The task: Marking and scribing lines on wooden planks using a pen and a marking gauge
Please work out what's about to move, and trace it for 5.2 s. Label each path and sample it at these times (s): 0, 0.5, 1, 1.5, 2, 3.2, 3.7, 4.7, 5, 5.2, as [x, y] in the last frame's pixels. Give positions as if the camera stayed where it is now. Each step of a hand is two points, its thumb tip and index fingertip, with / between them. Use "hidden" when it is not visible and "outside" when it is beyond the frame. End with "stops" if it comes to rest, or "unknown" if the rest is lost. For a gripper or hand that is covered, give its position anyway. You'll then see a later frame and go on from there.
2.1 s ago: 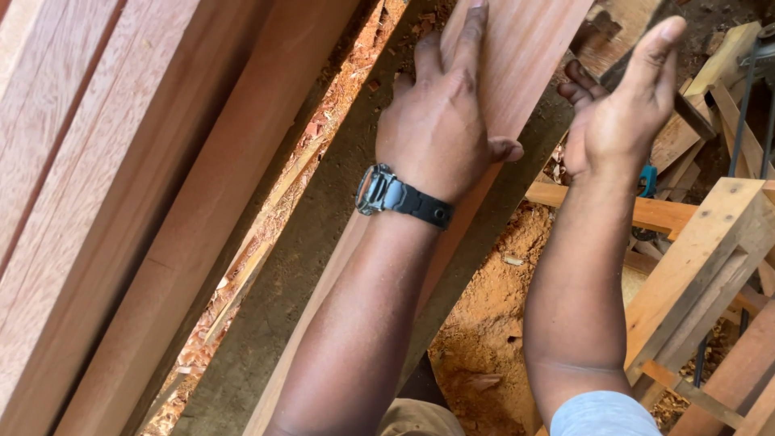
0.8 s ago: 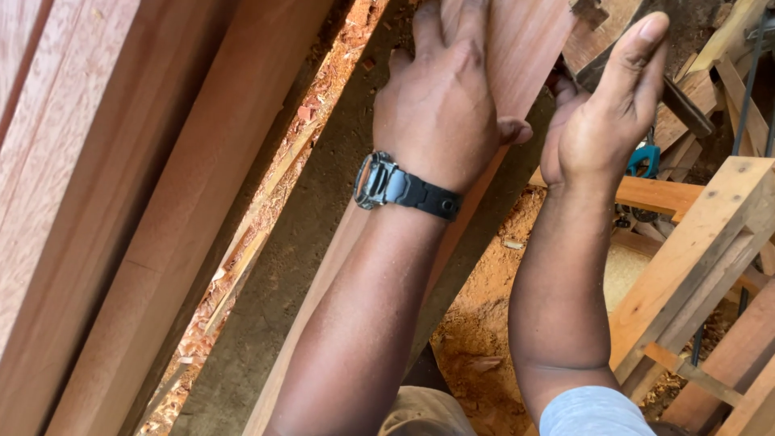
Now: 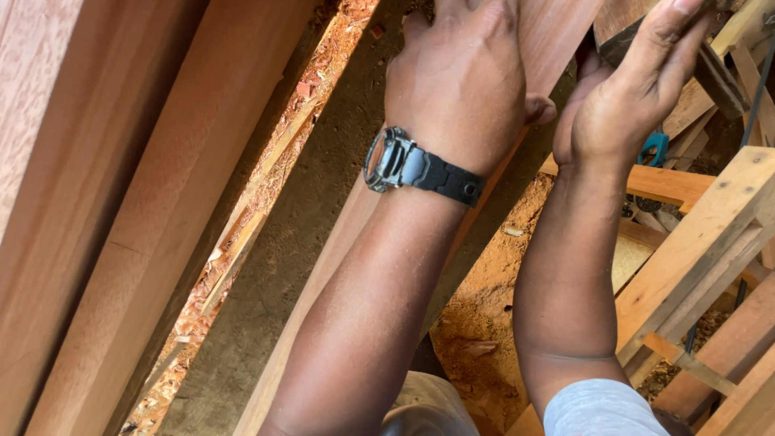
wooden marking gauge with two rods: [642, 24] [636, 26] outside outside outside outside [644, 21] [630, 37] [694, 2] outside
left hand: [548, 120]/[494, 18] [541, 116]/[501, 5] [552, 123]/outside [553, 120]/outside [548, 120]/outside [542, 115]/outside [553, 123]/outside [546, 116]/[494, 19] [555, 123]/outside [556, 115]/outside
right hand: [692, 14]/outside [693, 18]/outside outside [708, 23]/outside outside outside [696, 4]/outside outside outside outside

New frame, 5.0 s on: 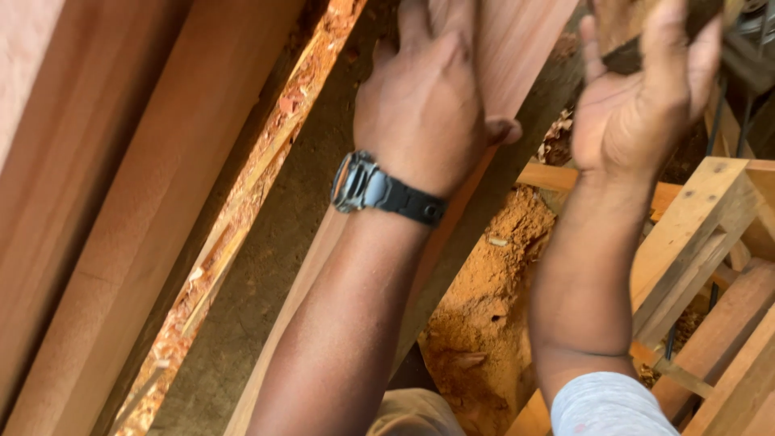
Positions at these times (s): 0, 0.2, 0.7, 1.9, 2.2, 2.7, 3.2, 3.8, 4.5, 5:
wooden marking gauge with two rods: [642, 30] outside outside [595, 64] [613, 30] [607, 48] [625, 10] outside [628, 15] [714, 43]
right hand: [662, 16]/outside [673, 3]/outside outside [566, 101]/[602, 73] [581, 71]/[618, 43] [575, 90]/[618, 54] [584, 52]/[644, 13] [617, 4]/outside [593, 51]/[652, 8] [696, 80]/[745, 24]

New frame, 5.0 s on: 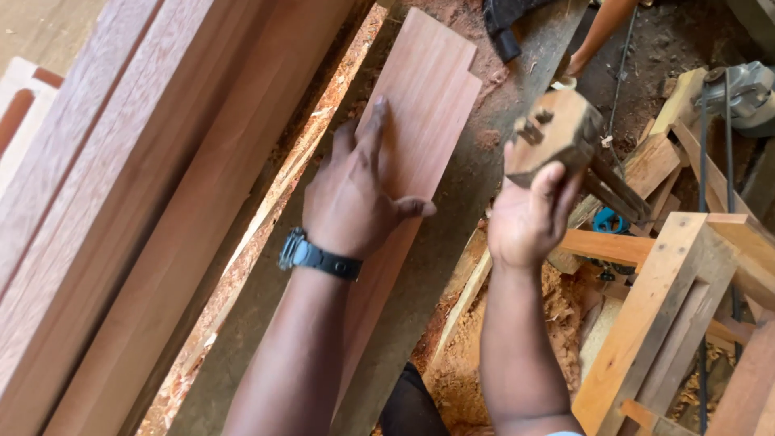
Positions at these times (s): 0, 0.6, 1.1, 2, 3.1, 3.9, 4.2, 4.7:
wooden marking gauge with two rods: [563, 143] [450, 294] [484, 186] [441, 279] [424, 434] [457, 329] [456, 320] [420, 433]
left hand: [437, 215]/[379, 96] [343, 279]/[317, 257] [334, 289]/[309, 273] [336, 284]/[310, 266] outside outside outside outside
right hand: [555, 169]/[583, 129] [420, 316]/[470, 278] [468, 196]/[507, 163] [411, 310]/[453, 273] outside/[423, 390] [404, 334]/[468, 306] [416, 331]/[477, 293] outside/[434, 402]

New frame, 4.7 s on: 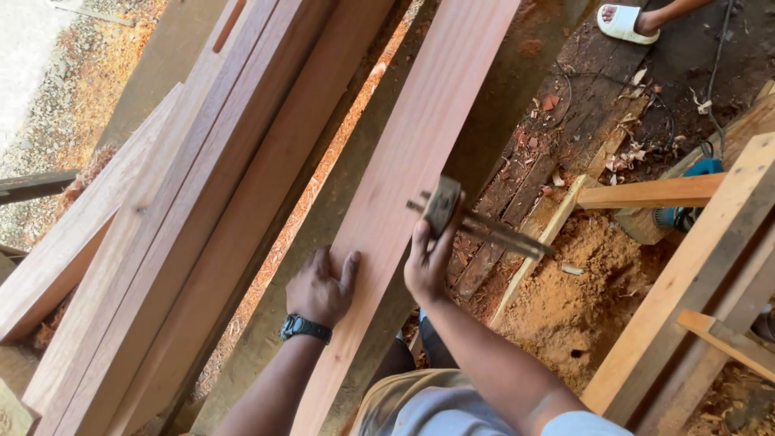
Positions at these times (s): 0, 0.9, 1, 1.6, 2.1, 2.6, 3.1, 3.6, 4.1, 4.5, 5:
wooden marking gauge with two rods: [448, 210] [466, 162] [447, 201] [496, 97] [487, 258] [455, 332] [469, 364] [503, 412] [504, 427] outside outside
wide pinkish plank with notched ends: [409, 151] [409, 151] [409, 151] [409, 151] [409, 151] [388, 181] [387, 216] [394, 237] [421, 224] [439, 215] [466, 285]
left hand: [355, 257]/[333, 254] [356, 262]/[334, 254] [356, 263]/[334, 253] [355, 262]/[333, 251] [336, 266]/[326, 279] [270, 379]/[254, 408] [291, 429]/[303, 424] [307, 435]/[321, 414] [356, 412]/[361, 400] [380, 411]/[387, 396] outside
right hand: [417, 220]/[460, 190] [438, 173]/[474, 146] [425, 216]/[462, 192] [469, 107]/[507, 83] [457, 270]/[500, 234] [433, 353]/[466, 306] [438, 394]/[486, 338] outside/[518, 383] outside/[519, 402] outside/[520, 417] outside

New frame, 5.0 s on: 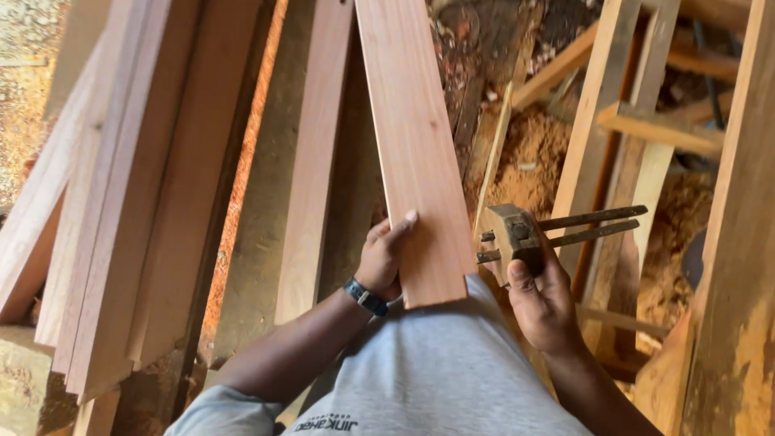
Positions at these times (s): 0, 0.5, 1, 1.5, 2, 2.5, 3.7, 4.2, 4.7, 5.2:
wooden marking gauge with two rods: [521, 239] [517, 271] [515, 244] [509, 239] [529, 283] [507, 228] outside outside [477, 157] [505, 294]
wide pinkish plank with notched ends: [402, 79] [413, 103] [418, 117] [411, 118] [417, 116] [404, 89] [382, 55] [386, 62] [405, 82] [410, 107]
left hand: [420, 209]/[424, 220] [419, 214]/[426, 219] [429, 209]/[434, 219] [414, 217]/[414, 235] [423, 218]/[427, 213] [417, 217]/[424, 223] [392, 224]/[407, 234] [393, 223]/[416, 234] [422, 201]/[435, 218] [405, 217]/[425, 230]
right hand: [515, 261]/[530, 212] [514, 297]/[526, 245] [501, 256]/[509, 212] [506, 259]/[515, 211] [527, 313]/[538, 263] [498, 250]/[509, 202] outside outside [448, 186]/[465, 127] [468, 348]/[510, 268]

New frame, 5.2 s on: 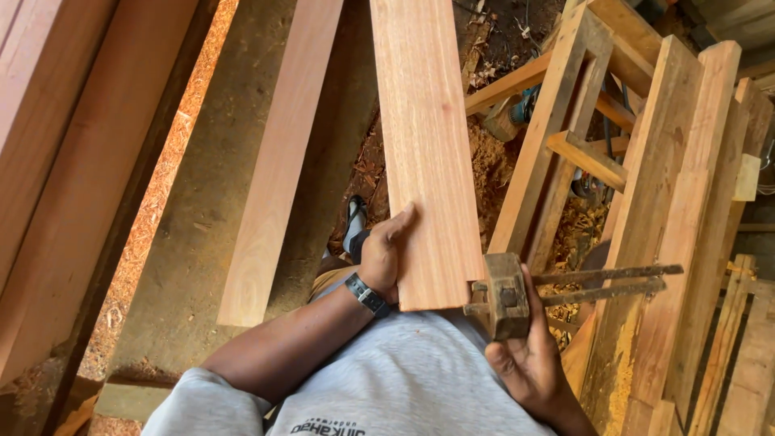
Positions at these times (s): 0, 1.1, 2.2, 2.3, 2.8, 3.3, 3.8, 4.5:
wooden marking gauge with two rods: [511, 294] [467, 119] outside outside stops
wide pinkish plank with notched ends: [420, 91] [306, 8] outside outside outside outside outside [594, 25]
left hand: [409, 207]/[424, 223] [234, 204]/[235, 226] [332, 112]/[269, 101] [334, 103]/[266, 93] [354, 24]/outside [361, 19]/outside [373, 42]/outside outside
right hand: [492, 349]/[526, 270] [463, 154]/[459, 95] outside outside outside outside [432, 58]/outside [570, 186]/[630, 137]

